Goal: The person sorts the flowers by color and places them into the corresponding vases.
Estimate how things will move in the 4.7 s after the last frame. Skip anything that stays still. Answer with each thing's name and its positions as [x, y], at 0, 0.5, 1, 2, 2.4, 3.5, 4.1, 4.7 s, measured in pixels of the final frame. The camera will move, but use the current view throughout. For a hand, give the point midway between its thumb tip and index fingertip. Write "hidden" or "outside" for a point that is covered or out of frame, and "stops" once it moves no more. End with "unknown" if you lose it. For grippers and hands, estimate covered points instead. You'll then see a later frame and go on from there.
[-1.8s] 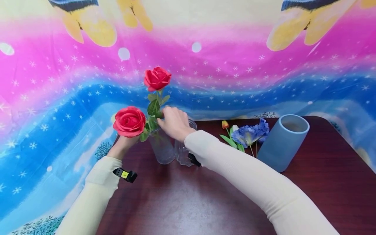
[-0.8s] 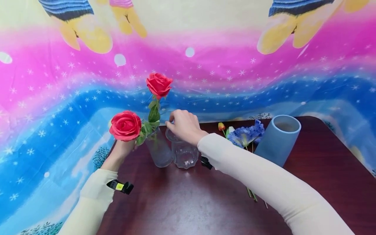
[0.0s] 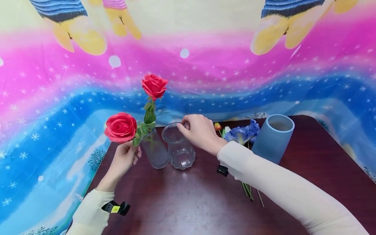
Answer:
yellow-orange tulip: [220, 133] [220, 133] [220, 133] [220, 133] [220, 133] [220, 133] [220, 133] [227, 153]
left hand: [140, 148] [152, 149] [162, 146] [167, 142] stops
right hand: [180, 126] [192, 130] [204, 136] [226, 149] [233, 159] [236, 168] stops

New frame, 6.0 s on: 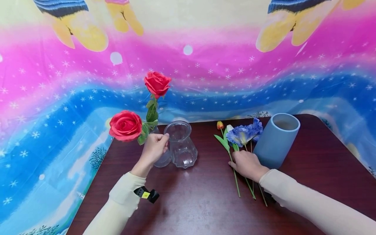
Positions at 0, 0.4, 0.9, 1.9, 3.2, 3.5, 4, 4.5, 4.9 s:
yellow-orange tulip: [230, 154] [233, 157] [235, 156] [229, 147] [253, 111] [268, 101] [289, 102] [281, 97] [267, 94]
right hand: [236, 164] [237, 165] [236, 163] [235, 160] [236, 136] [240, 125] [239, 115] [233, 109] [224, 109]

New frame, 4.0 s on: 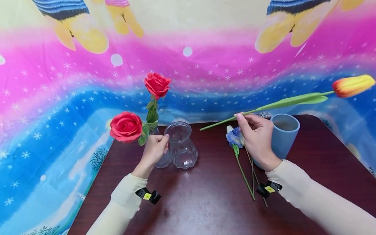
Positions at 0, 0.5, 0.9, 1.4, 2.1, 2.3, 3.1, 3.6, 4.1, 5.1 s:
yellow-orange tulip: [285, 103] [277, 99] [265, 95] [246, 95] [219, 94] [212, 93] [190, 98] [181, 101] [176, 108] [179, 118]
right hand: [239, 116] [232, 109] [223, 109] [211, 110] [197, 114] [192, 115] [182, 123] [179, 127] [181, 131] [182, 132]

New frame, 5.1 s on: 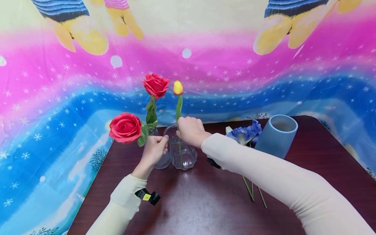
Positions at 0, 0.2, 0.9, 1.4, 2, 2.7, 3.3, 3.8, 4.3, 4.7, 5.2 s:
right hand: [182, 133] [181, 133] [179, 131] [180, 124] [185, 119] [202, 123] [218, 133] [225, 144] [230, 152] [235, 158] [237, 162]

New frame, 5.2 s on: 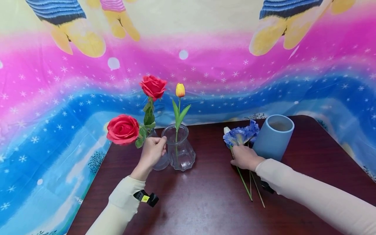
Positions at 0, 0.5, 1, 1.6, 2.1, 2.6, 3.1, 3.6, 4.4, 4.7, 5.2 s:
white tulip: [236, 164] [236, 164] [235, 164] [235, 163] [234, 161] [231, 157] [229, 153] [228, 147] [229, 134] [229, 127] [233, 117]
right hand: [235, 162] [237, 164] [236, 164] [235, 162] [236, 160] [235, 156] [234, 154] [234, 151] [233, 144] [231, 139] [230, 131]

